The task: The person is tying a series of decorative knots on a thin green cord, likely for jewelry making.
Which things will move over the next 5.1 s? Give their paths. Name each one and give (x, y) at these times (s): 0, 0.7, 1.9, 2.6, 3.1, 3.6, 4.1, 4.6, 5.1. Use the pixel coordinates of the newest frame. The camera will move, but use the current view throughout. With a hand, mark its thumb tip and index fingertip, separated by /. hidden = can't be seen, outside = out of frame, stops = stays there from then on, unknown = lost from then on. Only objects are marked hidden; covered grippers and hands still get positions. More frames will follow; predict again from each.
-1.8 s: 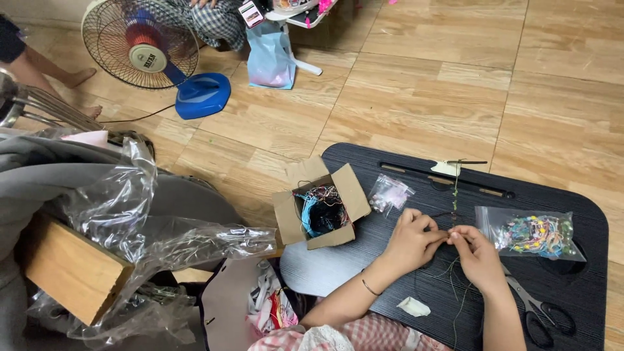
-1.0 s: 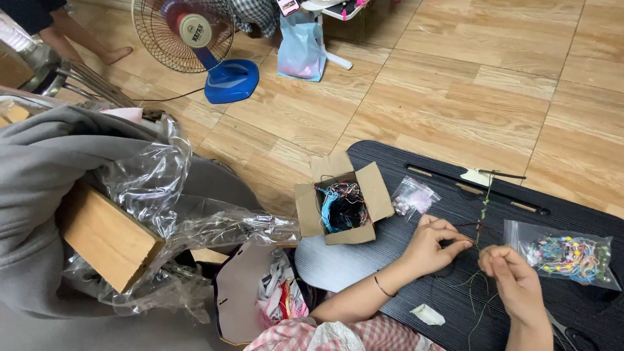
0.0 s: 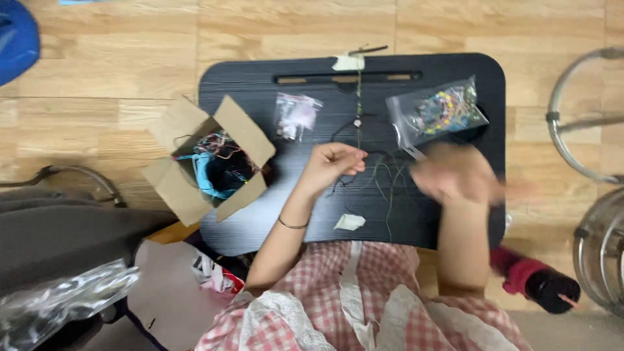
left hand: (362, 155)/(363, 153) (366, 169)/(368, 171) (365, 165)/(369, 168) (366, 160)/(366, 154) (355, 146)/(359, 146) (354, 148)/(360, 154) (362, 151)/(356, 165) (364, 152)/(359, 164) (364, 150)/(357, 156)
right hand: (435, 229)/(393, 222) (370, 139)/(366, 136) (386, 120)/(381, 126) (364, 135)/(360, 131) (361, 140)/(360, 137) (359, 142)/(358, 141) (368, 140)/(366, 143) (367, 144)/(362, 146) (369, 144)/(359, 139)

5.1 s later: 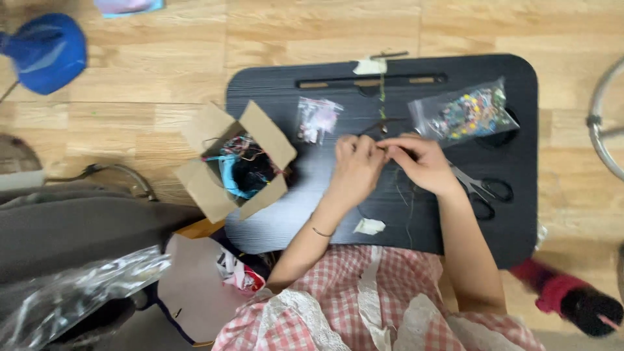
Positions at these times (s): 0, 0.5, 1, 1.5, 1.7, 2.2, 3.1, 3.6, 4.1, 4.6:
green knotted cord with bead: (383, 143) (389, 147) (390, 141) (370, 142) (368, 141) (382, 146) (383, 146) stops
left hand: (385, 155)/(378, 161) (386, 166)/(380, 153) (371, 151)/(377, 159) (361, 141)/(376, 146) (373, 145)/(388, 150) (382, 164)/(382, 184) (382, 152)/(389, 152) (383, 163)/(388, 169) (382, 163)/(389, 167) (383, 164)/(392, 164)
right hand: (390, 150)/(380, 144) (390, 153)/(385, 151) (412, 137)/(407, 144) (532, 191)/(502, 213) (476, 135)/(459, 158) (388, 144)/(380, 140) (391, 140)/(383, 139) (394, 138)/(390, 135) (402, 129)/(395, 128) (409, 131)/(401, 131)

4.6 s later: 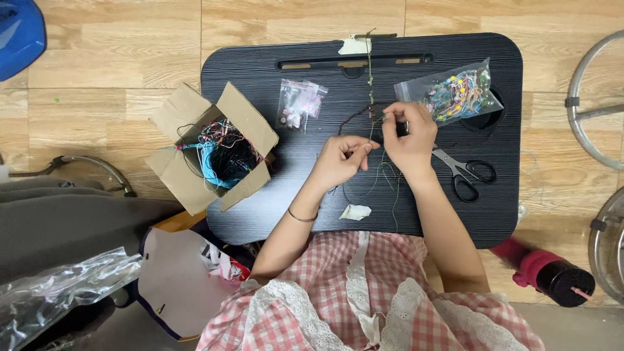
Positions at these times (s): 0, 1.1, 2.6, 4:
left hand: (369, 147)/(378, 147) (369, 128)/(372, 130) (371, 142)/(376, 150) (366, 136)/(369, 140)
right hand: (394, 112)/(386, 112) (389, 124)/(385, 114) (386, 121)/(378, 124) (394, 121)/(382, 125)

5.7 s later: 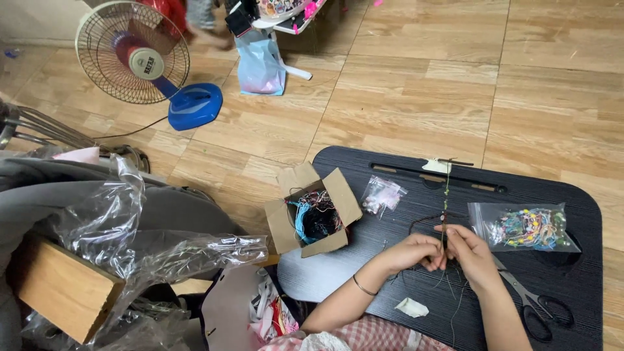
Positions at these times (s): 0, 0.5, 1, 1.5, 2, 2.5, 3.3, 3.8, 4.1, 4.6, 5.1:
left hand: (439, 253)/(437, 263) (449, 244)/(453, 248) (444, 242)/(449, 240) (442, 241)/(448, 238) (436, 239)/(444, 236) (433, 231)/(442, 241) (429, 229)/(439, 233) (429, 230)/(441, 235) (433, 230)/(445, 235) (437, 232)/(449, 238) (432, 232)/(447, 230)
right hand: (449, 231)/(436, 227) (446, 234)/(440, 233) (446, 233)/(440, 229) (450, 231)/(440, 228) (448, 230)/(444, 225) (449, 235)/(445, 230) (448, 235)/(443, 233) (451, 230)/(448, 229) (453, 227)/(451, 225) (463, 222)/(460, 219) (465, 222)/(462, 212)

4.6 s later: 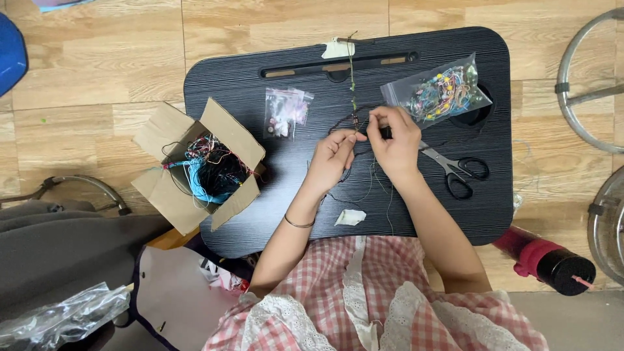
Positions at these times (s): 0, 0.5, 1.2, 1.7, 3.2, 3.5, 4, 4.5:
left hand: (352, 137)/(366, 138) (348, 137)/(362, 129) (348, 137)/(360, 150) (342, 137)/(354, 144) (348, 135)/(356, 141) (336, 131)/(348, 136) (340, 139)/(348, 147) (350, 135)/(354, 136)
right hand: (376, 115)/(372, 114) (377, 117)/(371, 106) (363, 122)/(359, 123) (358, 132)/(355, 134) (397, 141)/(396, 147) (447, 142)/(438, 165) (368, 129)/(356, 125) (359, 132)/(356, 130)

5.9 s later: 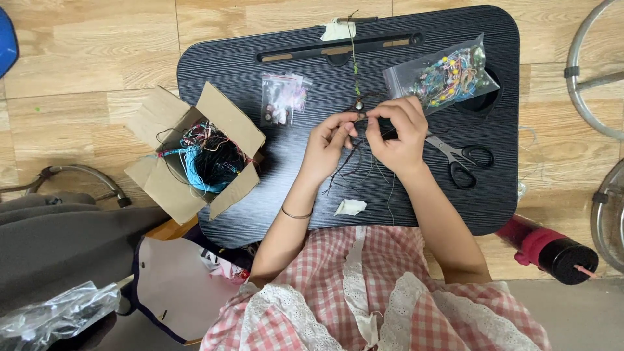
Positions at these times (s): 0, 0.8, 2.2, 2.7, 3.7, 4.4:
left hand: (349, 124)/(356, 116) (355, 124)/(363, 123) (359, 132)/(359, 134) (362, 131)/(361, 129) (355, 126)/(358, 127) (352, 130)/(355, 135)
right hand: (375, 113)/(368, 115) (373, 106)/(364, 106) (363, 123)/(353, 115) (361, 122)/(355, 123) (368, 110)/(359, 109) (374, 111)/(375, 104)

